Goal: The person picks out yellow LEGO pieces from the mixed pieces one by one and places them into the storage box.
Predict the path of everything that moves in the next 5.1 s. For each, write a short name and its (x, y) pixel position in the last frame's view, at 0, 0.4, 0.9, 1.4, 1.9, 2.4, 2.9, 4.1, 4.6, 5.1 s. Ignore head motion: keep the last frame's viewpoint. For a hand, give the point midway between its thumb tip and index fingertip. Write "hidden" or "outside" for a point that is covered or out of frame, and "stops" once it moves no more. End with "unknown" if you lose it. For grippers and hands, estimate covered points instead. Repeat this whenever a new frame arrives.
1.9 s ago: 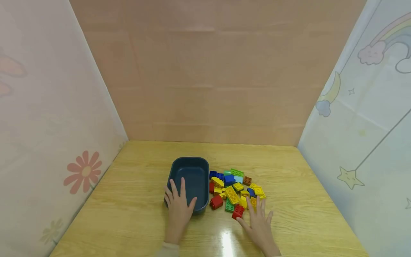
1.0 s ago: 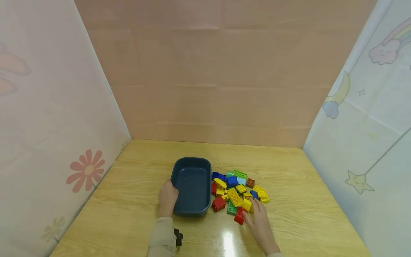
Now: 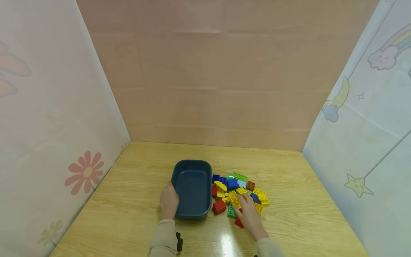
long flat yellow LEGO piece: (234, 199) (234, 200) (234, 200) (231, 195) (205, 196) (194, 208) (193, 212) (184, 210) stops
right hand: (238, 203) (236, 204) (235, 205) (233, 201) (208, 204) (198, 213) (200, 218) (189, 214) (205, 205) (240, 199)

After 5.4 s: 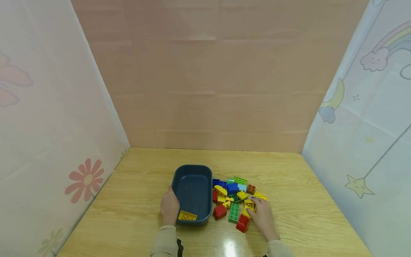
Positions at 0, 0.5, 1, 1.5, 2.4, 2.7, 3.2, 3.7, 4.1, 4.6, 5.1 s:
square yellow LEGO brick: (258, 213) (258, 211) (257, 211) (256, 208) (229, 201) (212, 202) (198, 209) (194, 212) (193, 211) (191, 211) (187, 211)
right hand: (253, 207) (258, 213) (259, 213) (257, 209) (230, 202) (213, 207) (198, 216) (193, 218) (190, 219) (186, 221) (182, 226)

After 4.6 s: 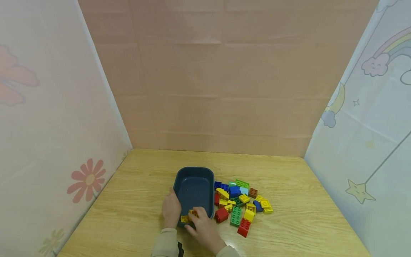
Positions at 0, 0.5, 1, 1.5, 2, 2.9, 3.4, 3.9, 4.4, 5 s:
right hand: (188, 224) (184, 229) (183, 229) (184, 227) (190, 225) (243, 209) (250, 213) (251, 216) (250, 218) (249, 218)

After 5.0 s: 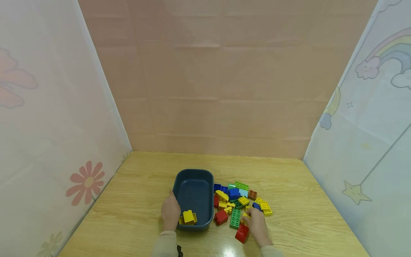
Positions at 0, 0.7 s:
square yellow LEGO brick: (246, 216) (228, 201)
right hand: (248, 220) (229, 206)

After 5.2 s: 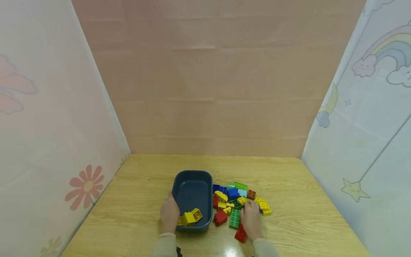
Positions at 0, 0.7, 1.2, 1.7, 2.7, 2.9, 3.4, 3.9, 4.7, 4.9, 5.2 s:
square yellow LEGO brick: hidden hidden (247, 209) (246, 209) (228, 199) (218, 199) (201, 201) (187, 205) (188, 209) stops
right hand: (246, 209) (249, 213) (247, 215) (247, 216) (230, 202) (221, 203) (202, 207) (187, 210) (187, 212) (186, 215) (185, 216)

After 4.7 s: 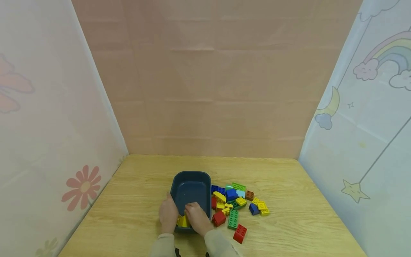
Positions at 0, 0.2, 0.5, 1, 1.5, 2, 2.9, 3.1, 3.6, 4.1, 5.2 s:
small flat yellow LEGO piece: (262, 206) (262, 206) (262, 206) (262, 206) (262, 206) (261, 205) (260, 205) (260, 205) (261, 199) (257, 194) (205, 197)
right hand: (186, 213) (186, 216) (184, 217) (182, 215) (202, 199) (247, 198) (262, 205) (262, 204) (263, 200) (255, 198) (201, 198)

